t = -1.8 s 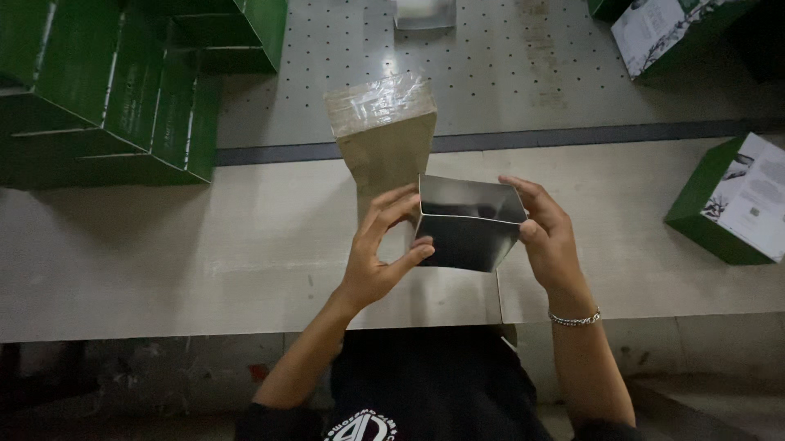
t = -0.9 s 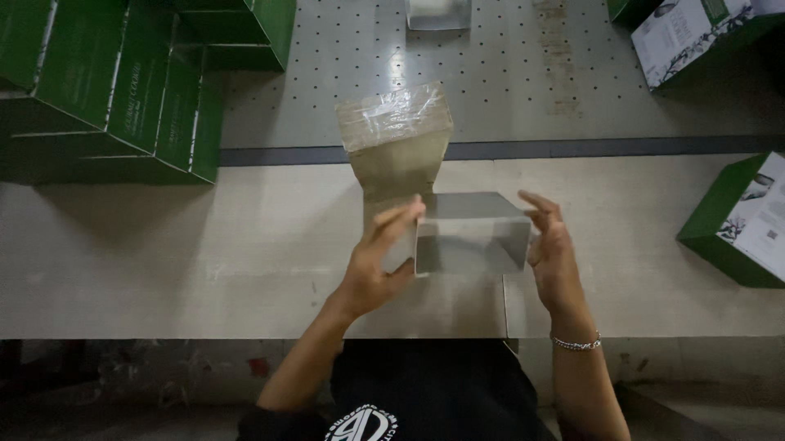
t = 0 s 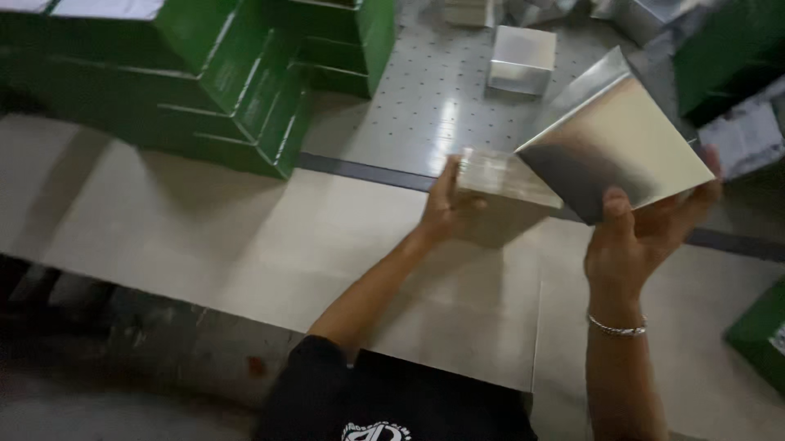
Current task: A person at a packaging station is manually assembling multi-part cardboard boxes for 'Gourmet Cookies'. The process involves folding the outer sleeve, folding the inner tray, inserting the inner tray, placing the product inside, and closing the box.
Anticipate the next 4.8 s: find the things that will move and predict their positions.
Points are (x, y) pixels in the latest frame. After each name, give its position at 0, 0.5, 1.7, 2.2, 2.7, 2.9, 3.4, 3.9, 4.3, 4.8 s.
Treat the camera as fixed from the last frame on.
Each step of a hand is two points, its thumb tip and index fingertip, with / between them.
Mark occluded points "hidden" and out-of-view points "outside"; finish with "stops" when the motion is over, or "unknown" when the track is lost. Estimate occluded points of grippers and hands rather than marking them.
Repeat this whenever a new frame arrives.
silver cardboard inner tray: (613, 141) (536, 163) (427, 227) (423, 233) (430, 227) stops
taped brown cardboard block: (505, 196) (501, 228) (395, 194) (393, 194) (413, 188) stops
green and white Gourmet Cookies box: (762, 333) (762, 333) (762, 333) (762, 333) (730, 285) (587, 278) (588, 257) (576, 254) (569, 250) (564, 252)
left hand: (485, 207)/(477, 170) (477, 221)/(470, 164) (420, 274)/(378, 237) (420, 274)/(386, 249) (407, 322)/(430, 296) (536, 310)/(504, 227) (538, 307)/(543, 263) (539, 296)/(552, 280) (533, 291)/(546, 267) (530, 287)/(543, 266)
right hand: (613, 198)/(703, 161) (551, 211)/(612, 143) (432, 269)/(442, 211) (784, 315)/outside (761, 362)/(718, 310) (627, 330)/(613, 296) (540, 333)/(555, 320) (519, 326)/(530, 307) (513, 316)/(523, 301) (519, 316)/(519, 303)

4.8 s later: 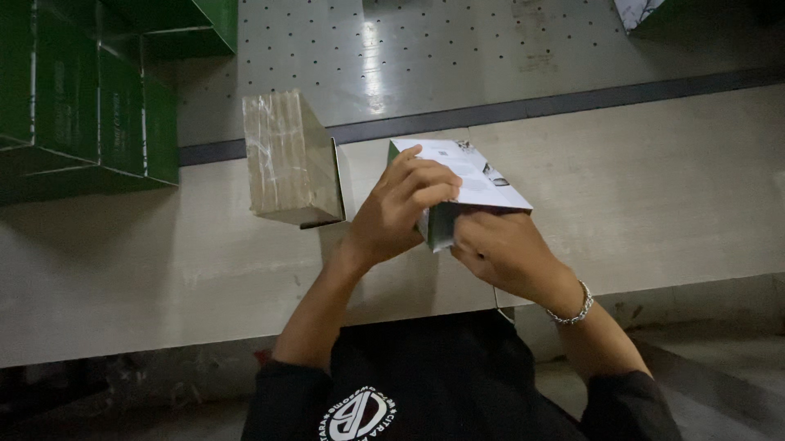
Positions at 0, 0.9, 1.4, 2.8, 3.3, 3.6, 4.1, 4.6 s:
green and white Gourmet Cookies box: (464, 181) (448, 205) (452, 197) (432, 141) (444, 150) (447, 153) (439, 150) (438, 151)
left hand: (458, 218)/(459, 195) (454, 275)/(474, 184) (454, 264)/(464, 179) (380, 132)/(428, 127) (387, 145)/(439, 142) (389, 140)/(437, 142) (385, 135)/(437, 137) (383, 142)/(434, 145)
right hand: (459, 248)/(454, 236) (472, 263)/(459, 257) (490, 248)/(490, 244) (427, 232)/(440, 208) (436, 233)/(449, 220) (446, 225)/(457, 230) (447, 231)/(452, 228) (446, 231)/(452, 224)

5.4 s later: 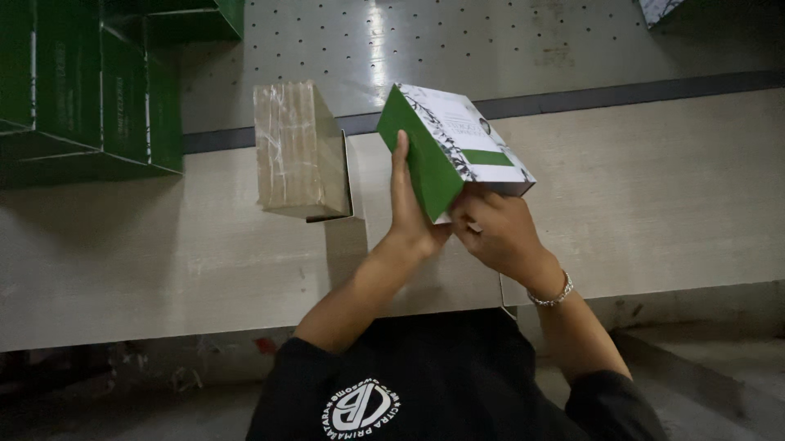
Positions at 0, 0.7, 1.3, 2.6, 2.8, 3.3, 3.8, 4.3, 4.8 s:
silver cardboard inner tray: (352, 183) (352, 183) (352, 183) (352, 183) (352, 183) (352, 183) (352, 183) (352, 183) (338, 195)
green and white Gourmet Cookies box: (451, 147) (442, 153) (444, 153) (435, 152) (437, 154) (441, 151) (428, 142) (476, 189) (584, 172)
left hand: (403, 125)/(448, 133) (384, 143)/(435, 149) (387, 139)/(440, 143) (377, 136)/(436, 153) (385, 138)/(434, 157) (382, 143)/(437, 151) (356, 140)/(429, 136) (411, 172)/(453, 162) (378, 213)/(283, 211)
right hand: (456, 224)/(461, 222) (459, 233)/(455, 219) (446, 243)/(451, 214) (448, 233)/(445, 227) (447, 229)/(446, 224) (449, 226)/(459, 219) (541, 290)/(535, 301) (552, 263)/(534, 197) (617, 217)/(593, 182)

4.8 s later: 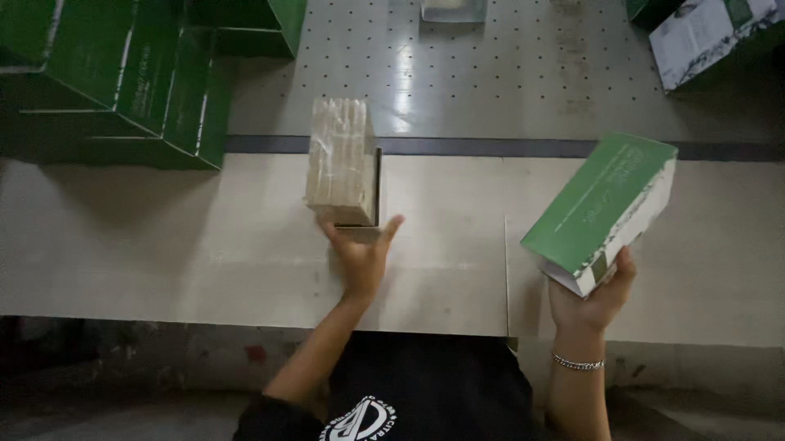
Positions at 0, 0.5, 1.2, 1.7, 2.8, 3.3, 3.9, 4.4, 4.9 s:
silver cardboard inner tray: (372, 202) (463, 228) (462, 226) (462, 227) (468, 222) (468, 222) (468, 222) (464, 225) (450, 223)
taped brown cardboard block: (341, 162) (487, 188) (481, 186) (480, 191) (473, 213) (473, 213) (473, 213) hidden hidden
green and white Gourmet Cookies box: (601, 212) (677, 219) (662, 157) (616, 86) (563, 93) (565, 134) (529, 122) (506, 156) (510, 170)
left hand: (403, 225)/(318, 211) (448, 243)/(454, 184) (449, 234)/(437, 188) (441, 233)/(430, 200) (430, 169)/(449, 101) (435, 200)/(444, 118) (438, 195)/(448, 133) (453, 239)/(447, 164) (453, 228)/(450, 179)
right hand: (630, 257)/(609, 224) (680, 274)/(661, 233) (678, 229)/(664, 185) (631, 155)/(653, 98) (555, 193)/(571, 177) (540, 216)/(529, 232) (522, 212)/(563, 167) (502, 220)/(525, 175) (504, 224)/(533, 180)

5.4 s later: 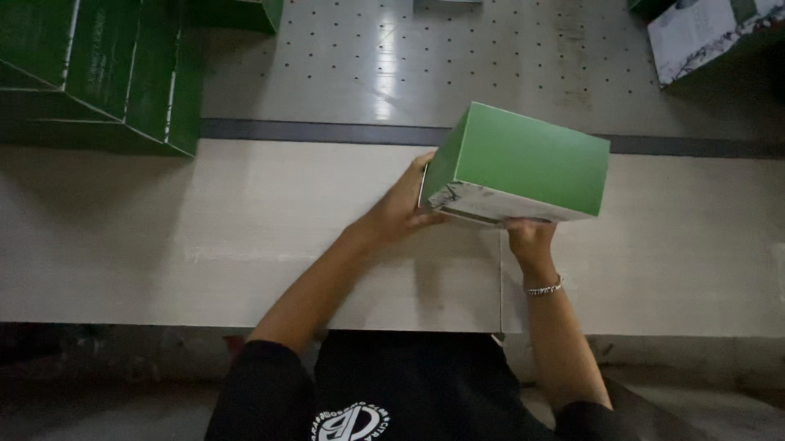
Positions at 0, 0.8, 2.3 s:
green and white Gourmet Cookies box: (515, 168) (518, 178) (474, 177)
left hand: (463, 230)/(453, 161) (423, 219)/(450, 144) (402, 230)/(413, 156)
right hand: (491, 228)/(514, 195) (507, 228)/(497, 215) (485, 202)/(475, 194)

